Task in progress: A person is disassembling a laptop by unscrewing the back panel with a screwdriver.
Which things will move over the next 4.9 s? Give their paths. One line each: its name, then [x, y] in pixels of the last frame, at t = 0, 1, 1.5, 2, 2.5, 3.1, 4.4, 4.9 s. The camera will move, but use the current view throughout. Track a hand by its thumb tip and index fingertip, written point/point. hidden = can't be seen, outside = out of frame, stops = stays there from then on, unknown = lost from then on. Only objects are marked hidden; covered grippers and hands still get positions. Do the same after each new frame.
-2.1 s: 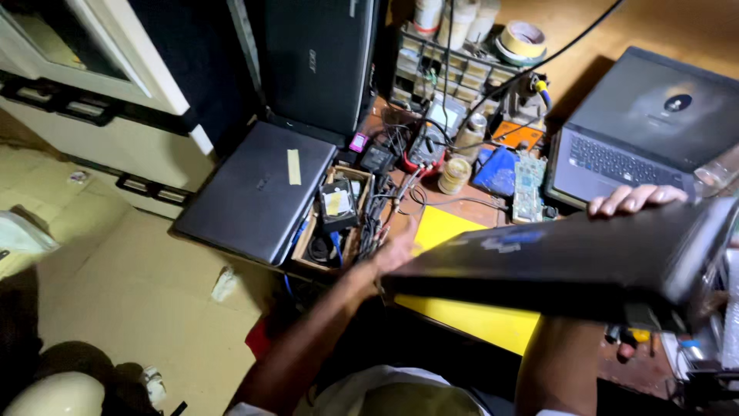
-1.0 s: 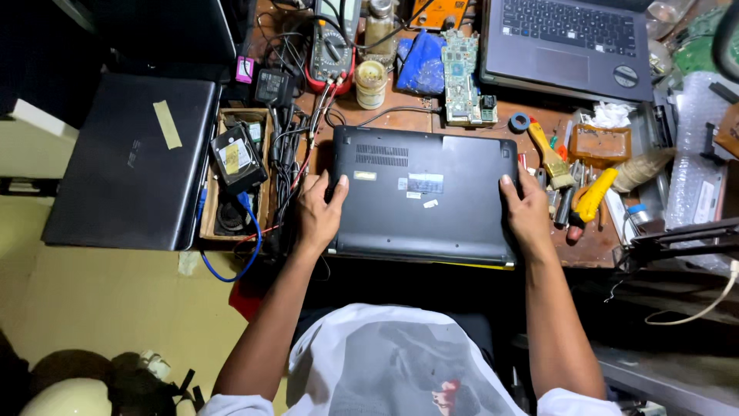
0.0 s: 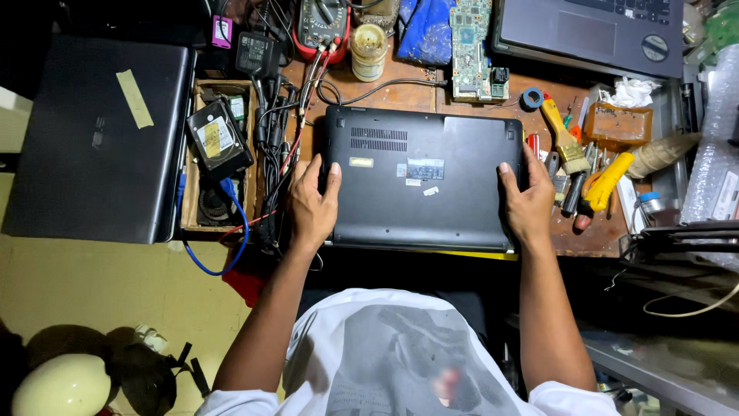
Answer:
black laptop with labels on its underside: [420, 179] [439, 181] [478, 183] [421, 186] [428, 190] [419, 185] [425, 182] [423, 178]
left hand: [335, 167]/[322, 156] [341, 178]/[332, 154] [401, 249]/[395, 244] [426, 236]/[423, 222] [443, 244]/[455, 250] [433, 226]/[451, 253] [345, 169]/[338, 142] [339, 168]/[332, 143]
right hand: [502, 166]/[523, 143] [574, 141]/[556, 141] unknown

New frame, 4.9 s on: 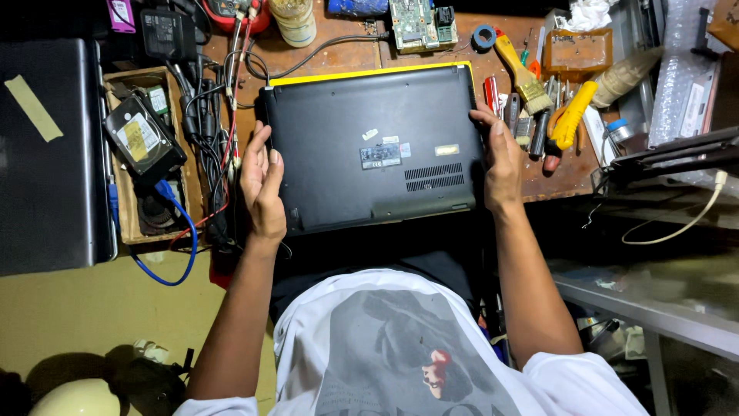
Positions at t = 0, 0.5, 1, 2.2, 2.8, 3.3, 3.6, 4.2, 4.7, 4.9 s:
red-handled screwdriver: [492, 102] [492, 102] [493, 117] [583, 179] [554, 171] [584, 175] [565, 170] [563, 193] [552, 178] [548, 187]
left hand: [277, 153]/[266, 126] [380, 165]/[382, 142] [400, 165]/[401, 147] [483, 212]/[492, 166] [493, 208]/[492, 167] [493, 209]/[502, 167] [501, 203]/[512, 203] [516, 197]/[527, 198] [502, 217]/[500, 175] [481, 220]/[489, 173]
right hand: [499, 123]/[472, 112] [545, 137]/[539, 139] [508, 173]/[517, 180] [659, 187]/[581, 188] [623, 160]/[555, 161] [622, 173]/[568, 189] [622, 159]/[581, 160] [640, 177]/[571, 172] [515, 183]/[514, 178] [510, 187]/[514, 177]

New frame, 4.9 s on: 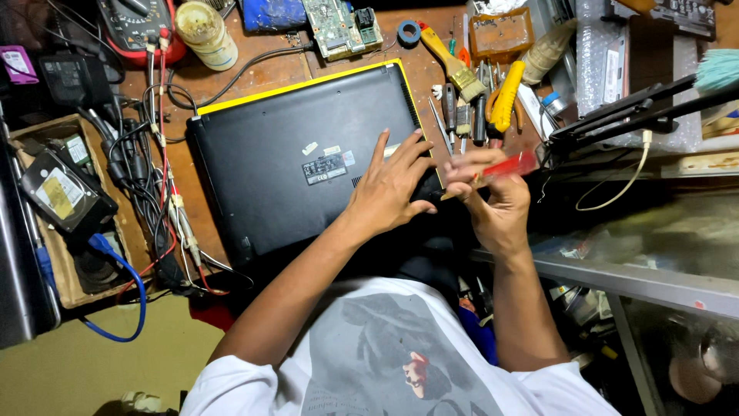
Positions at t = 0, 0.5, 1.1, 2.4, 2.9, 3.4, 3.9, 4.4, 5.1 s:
red-handled screwdriver: [480, 177] [502, 164] [544, 145] [467, 124] [468, 105] [461, 108] [466, 126] [457, 122] [452, 121]
left hand: [434, 215]/[433, 168] [434, 210]/[431, 170] [426, 179]/[421, 180] [431, 153]/[436, 136] [437, 149]/[436, 150] [436, 148]/[442, 141] stops
right hand: [447, 182]/[449, 171] [458, 175]/[456, 170] [509, 150]/[509, 149] [435, 132]/[448, 133] [505, 84]/[478, 86] [511, 74]/[481, 73] [491, 118]/[450, 108] [430, 131]/[436, 121] [430, 131]/[426, 119]

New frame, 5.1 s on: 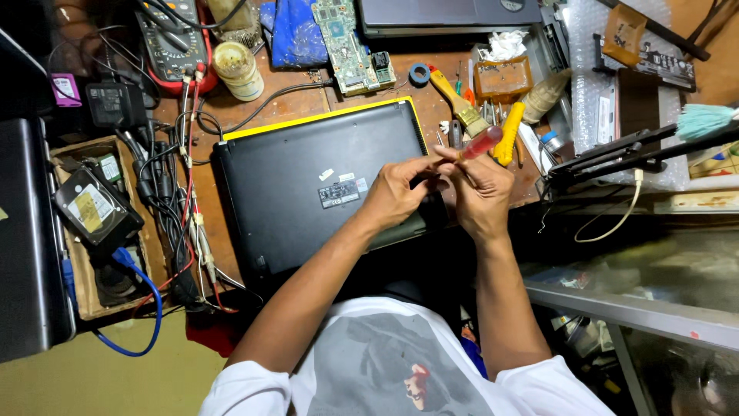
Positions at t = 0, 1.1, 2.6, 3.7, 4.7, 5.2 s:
red-handled screwdriver: [462, 156] [483, 154] [454, 67] [431, 57] [428, 51] [412, 50]
left hand: [441, 181]/[448, 176] [415, 161]/[426, 155] [407, 125]/[403, 101] [400, 116]/[401, 104] [411, 109]/[416, 74] [405, 76]/[399, 92]
right hand: [442, 163]/[438, 153] [450, 166]/[449, 161] [432, 81]/[431, 78] [412, 72]/[417, 77] [454, 4]/[434, 11] [400, 62]/[411, 60]

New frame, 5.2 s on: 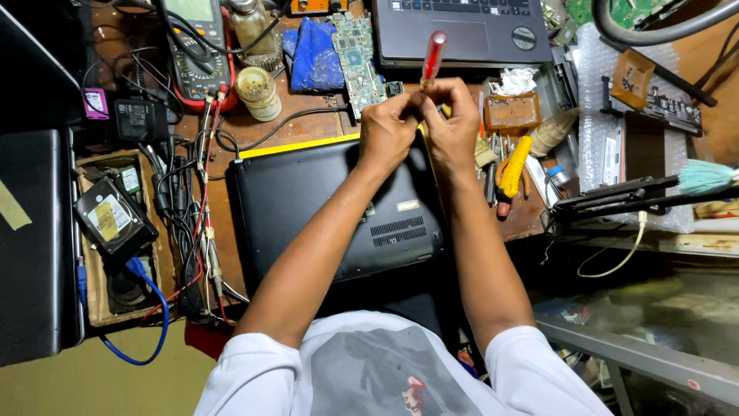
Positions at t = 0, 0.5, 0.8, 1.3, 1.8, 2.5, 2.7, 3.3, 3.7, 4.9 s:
red-handled screwdriver: [426, 83] [457, 85] [447, 89] [445, 83] [452, 81] [472, 92] [496, 94] [482, 96] [428, 108] [391, 106]
left hand: [418, 105]/[411, 119] [401, 144]/[402, 127] [401, 145]/[403, 127] [400, 145]/[403, 129] [401, 144]/[403, 128] [402, 146]/[403, 130] [407, 146]/[404, 132] [387, 127]/[400, 127] [345, 149]/[353, 133] [360, 153]/[364, 129]
right hand: [414, 94]/[424, 93] [435, 100]/[433, 97] [429, 104]/[426, 99] [424, 104]/[422, 97] [431, 106]/[424, 97] [448, 110]/[436, 101] [463, 109]/[454, 99] [444, 108]/[448, 100] [404, 122]/[404, 118] [365, 126]/[380, 126]

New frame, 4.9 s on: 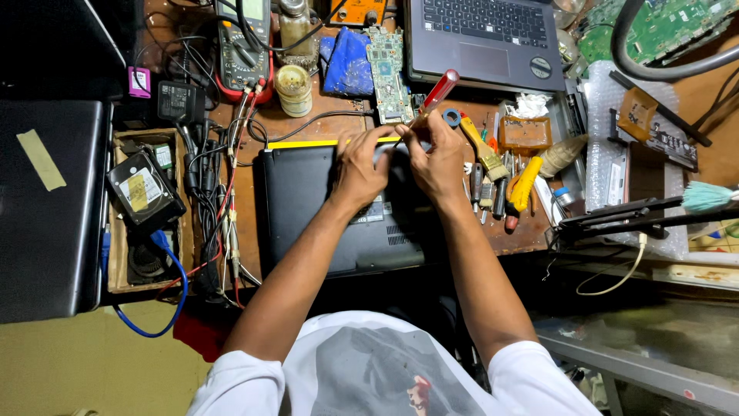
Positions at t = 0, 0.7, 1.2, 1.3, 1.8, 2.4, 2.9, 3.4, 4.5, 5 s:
red-handled screwdriver: [424, 112] [421, 111] [410, 109] [410, 109] [417, 119] [419, 110] [423, 107] [430, 116] [433, 118] [364, 121]
left hand: [386, 154]/[393, 132] [400, 142]/[405, 139] [395, 142]/[404, 141] [396, 140]/[407, 138] [406, 140]/[405, 136] [374, 125]/[387, 125] [377, 124]/[391, 126] [378, 127]/[390, 128] [329, 143]/[337, 141] [307, 154]/[316, 146]
right hand: [397, 128]/[411, 129] [445, 74]/[428, 100] [393, 119]/[402, 119] [399, 117]/[400, 117] [397, 128]/[394, 123] [399, 127]/[397, 120] [403, 128]/[401, 123] [406, 133]/[402, 127] [391, 134]/[391, 130] [340, 137]/[336, 135]

